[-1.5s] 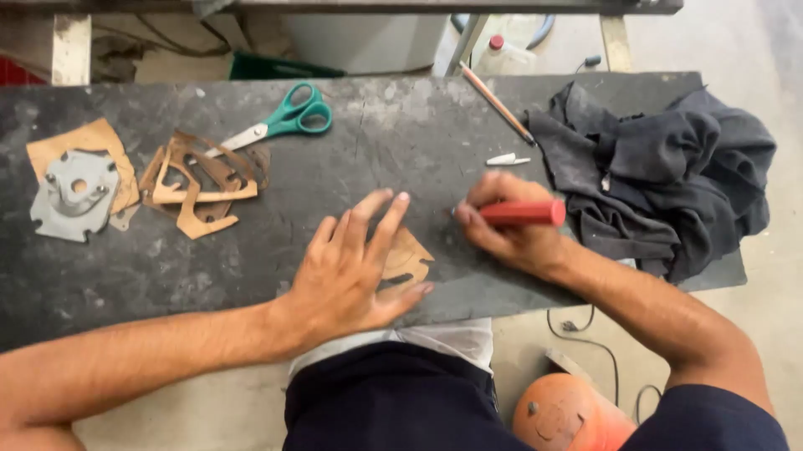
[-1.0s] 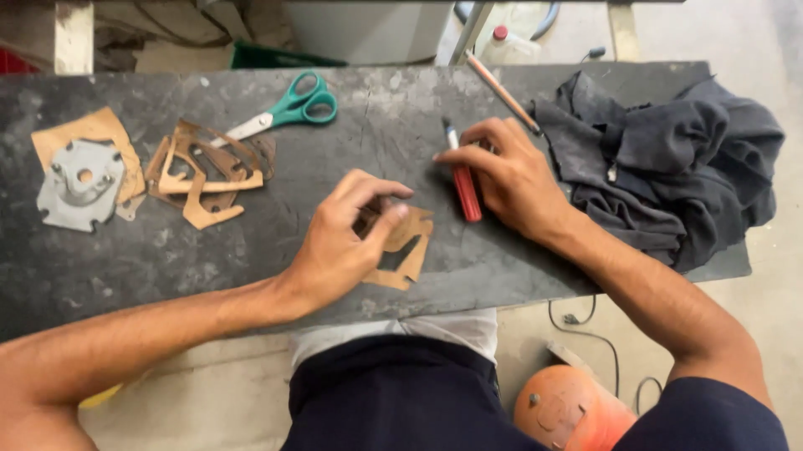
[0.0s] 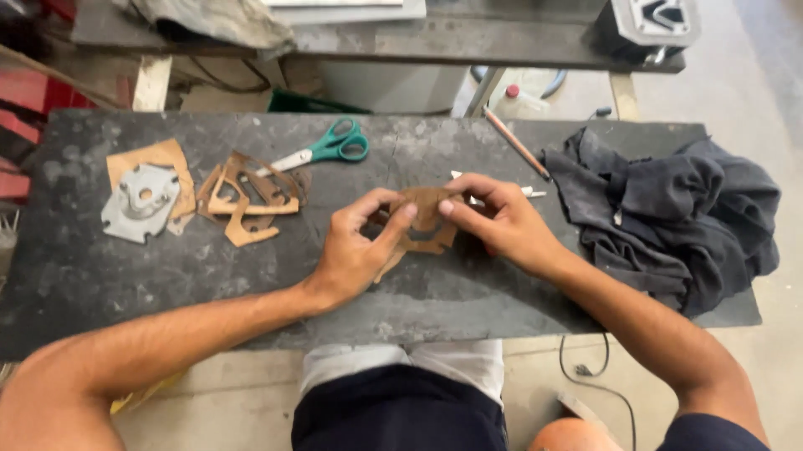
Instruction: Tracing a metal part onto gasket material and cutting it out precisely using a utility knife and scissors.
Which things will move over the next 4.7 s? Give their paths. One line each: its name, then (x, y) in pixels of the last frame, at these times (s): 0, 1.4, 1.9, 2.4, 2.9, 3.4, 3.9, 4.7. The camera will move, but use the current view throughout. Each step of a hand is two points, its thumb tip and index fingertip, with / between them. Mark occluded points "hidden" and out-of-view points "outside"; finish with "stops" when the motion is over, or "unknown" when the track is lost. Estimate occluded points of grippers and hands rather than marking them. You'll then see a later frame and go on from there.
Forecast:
brown paper gasket with V-shaped slot: (419, 222) (424, 247) (424, 233) (433, 244) (431, 238) (426, 247) (430, 254) (419, 257)
left hand: (414, 208)/(412, 207) (430, 233)/(437, 238) (425, 216)/(425, 219) (437, 237)/(434, 250) (430, 234)/(423, 239) (436, 246)/(431, 238) (432, 249)/(427, 249) (432, 241)/(433, 238)
right hand: (439, 206)/(434, 196) (434, 238)/(433, 232) (437, 239)/(441, 232) (441, 241)/(433, 239) (442, 234)/(443, 231) (440, 245)/(442, 242) (438, 244)/(446, 242) (437, 240)/(434, 237)

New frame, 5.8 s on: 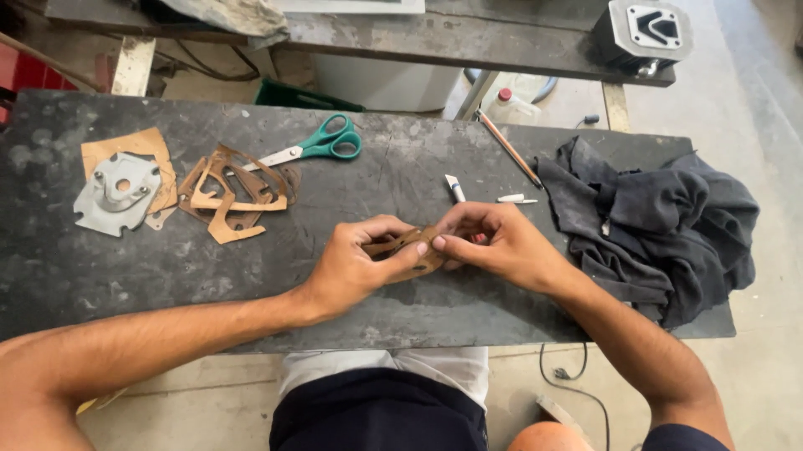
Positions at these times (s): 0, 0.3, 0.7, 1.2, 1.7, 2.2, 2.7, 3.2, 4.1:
brown paper gasket with V-shaped slot: (410, 252) (415, 255) (415, 238) (424, 232) (419, 237) (431, 215) (431, 224) (432, 229) (422, 231)
right hand: (434, 243)/(433, 242) (429, 247)/(425, 245) (447, 224)/(443, 219) (441, 237)/(440, 209) (427, 258)/(435, 233) (427, 236)/(443, 210) (421, 248)/(439, 223) (427, 248)/(441, 218) (430, 243)/(450, 208)

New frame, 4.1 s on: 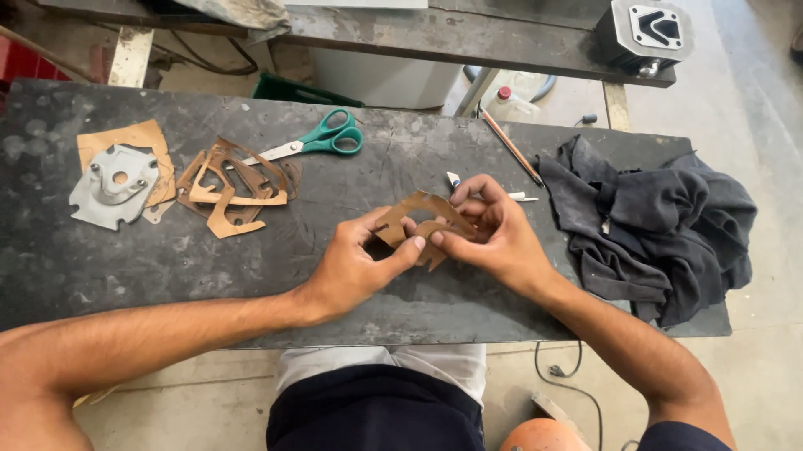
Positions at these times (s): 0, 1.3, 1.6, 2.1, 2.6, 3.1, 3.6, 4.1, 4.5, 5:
red-handled craft knife: (458, 188) (458, 188) (458, 188) (549, 134) (489, 176) (447, 206) (434, 217) (406, 210) (385, 213) (370, 211)
brown paper gasket with V-shaped slot: (424, 228) (415, 230) (413, 236) (405, 238) (408, 239) (401, 236) (398, 237) (395, 237) (389, 240) (386, 242)
left hand: (422, 241)/(418, 236) (414, 240)/(404, 215) (409, 240)/(373, 167) (430, 271)/(409, 188) (404, 287)/(408, 246) (395, 301)/(394, 255) (395, 303)/(394, 251) (392, 288)/(390, 256) (388, 277)/(385, 258) (389, 282)/(393, 260)
right hand: (432, 240)/(452, 205) (492, 173)/(476, 168) (491, 210)/(459, 215) (507, 146)/(527, 123) (455, 201)/(457, 189) (433, 238)/(425, 224) (433, 245)/(430, 233) (415, 230)/(417, 236) (407, 232)/(410, 237) (406, 235)/(403, 233)

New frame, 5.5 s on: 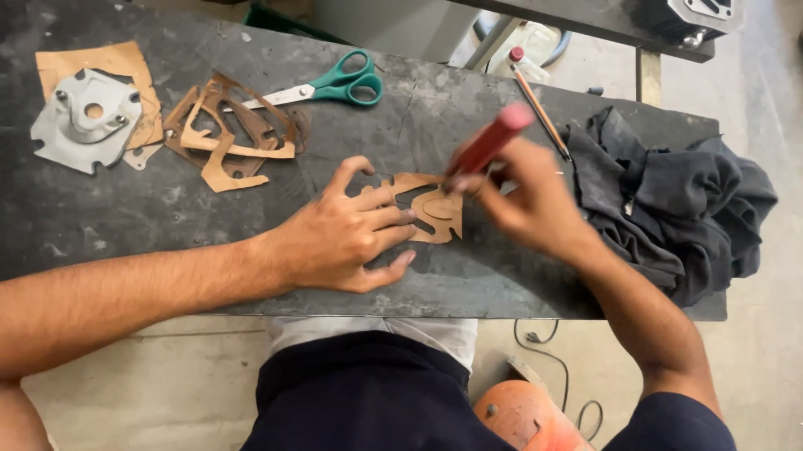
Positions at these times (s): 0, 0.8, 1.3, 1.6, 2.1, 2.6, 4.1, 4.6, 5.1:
red-handled craft knife: (484, 147) (537, 148) (497, 214) (499, 209) (482, 220) (483, 220) (480, 162) stops
brown paper gasket with V-shaped slot: (423, 208) (424, 226) (428, 220) (428, 219) (427, 221) (425, 222) (425, 238) (459, 195) (467, 215)
left hand: (414, 254)/(406, 230) (406, 256)/(426, 185) (408, 286)/(413, 256) (408, 291)/(426, 258) (405, 288)/(414, 251) (404, 287)/(415, 250) (422, 241)/(448, 182) (458, 197)/(441, 197) (469, 222)/(465, 228)
right hand: (455, 180)/(454, 169) (481, 155)/(482, 129) (453, 232)/(448, 216) (457, 219)/(448, 207) (441, 227)/(438, 218) (443, 225)/(439, 222) (487, 173)/(509, 151) (463, 205)/(466, 197) (457, 226)/(456, 221)

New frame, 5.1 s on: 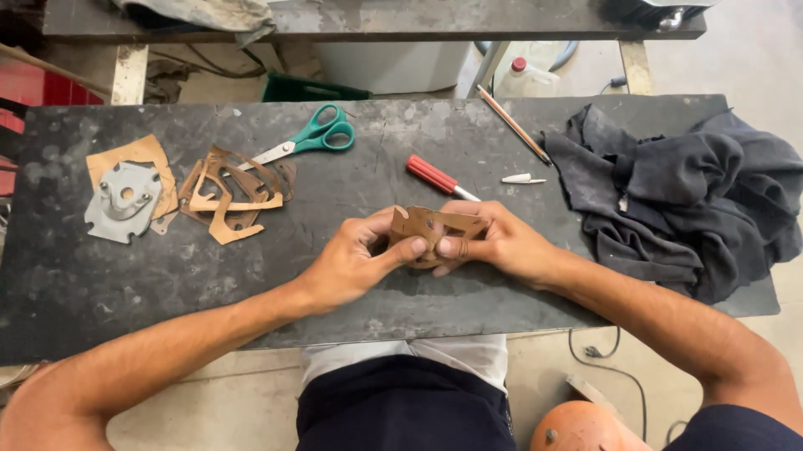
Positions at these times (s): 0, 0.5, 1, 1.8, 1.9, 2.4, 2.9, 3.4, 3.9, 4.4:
brown paper gasket with V-shaped slot: (433, 236) (430, 225) (438, 203) (417, 218) (415, 217) (415, 226) (414, 218) (416, 234) stops
left hand: (430, 243)/(431, 248) (429, 246)/(423, 238) (414, 228)/(409, 237) (422, 232)/(420, 226) (421, 238)/(418, 229) (418, 241)/(417, 233) (419, 231)/(418, 226) (418, 247)/(408, 240) (419, 245)/(415, 241) (416, 243)/(415, 243)
right hand: (427, 248)/(429, 242) (436, 226)/(443, 209) (441, 222)/(461, 225) (426, 245)/(431, 238) (427, 243)/(430, 238) (425, 243)/(425, 239) (427, 233)/(429, 230) (421, 251)/(434, 247) (428, 247)/(444, 247) (427, 251)/(437, 254)

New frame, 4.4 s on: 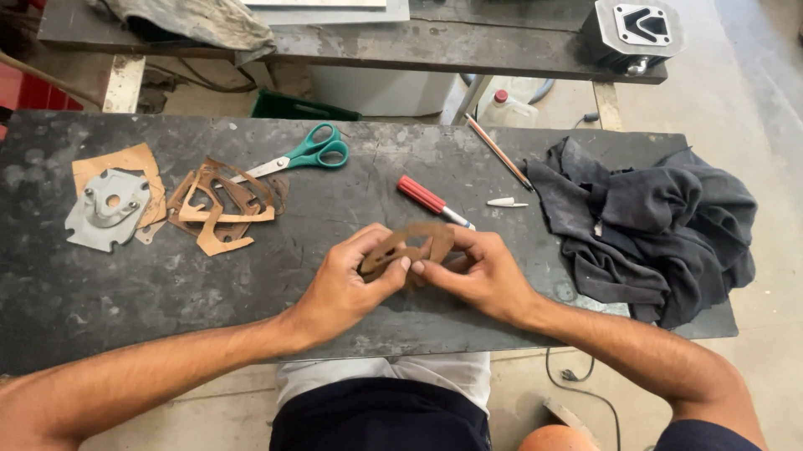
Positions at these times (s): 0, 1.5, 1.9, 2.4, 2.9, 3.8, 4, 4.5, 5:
brown paper gasket with V-shaped slot: (409, 251) (402, 230) (405, 232) (399, 227) (405, 241) (405, 214) (397, 236) (415, 211) (434, 218)
left hand: (407, 261)/(406, 260) (408, 252)/(397, 254) (411, 253)/(408, 253) (406, 245)/(406, 243) (414, 257)/(397, 264) (405, 246)/(400, 223) (402, 244)/(389, 206) (393, 214)/(402, 212) (405, 251)/(397, 214)
right hand: (417, 269)/(427, 272) (419, 249)/(424, 249) (418, 250)/(425, 249) (416, 242)/(414, 245) (417, 267)/(428, 265) (427, 237)/(433, 224) (441, 230)/(435, 220) (444, 212)/(448, 194) (474, 193)/(482, 166)

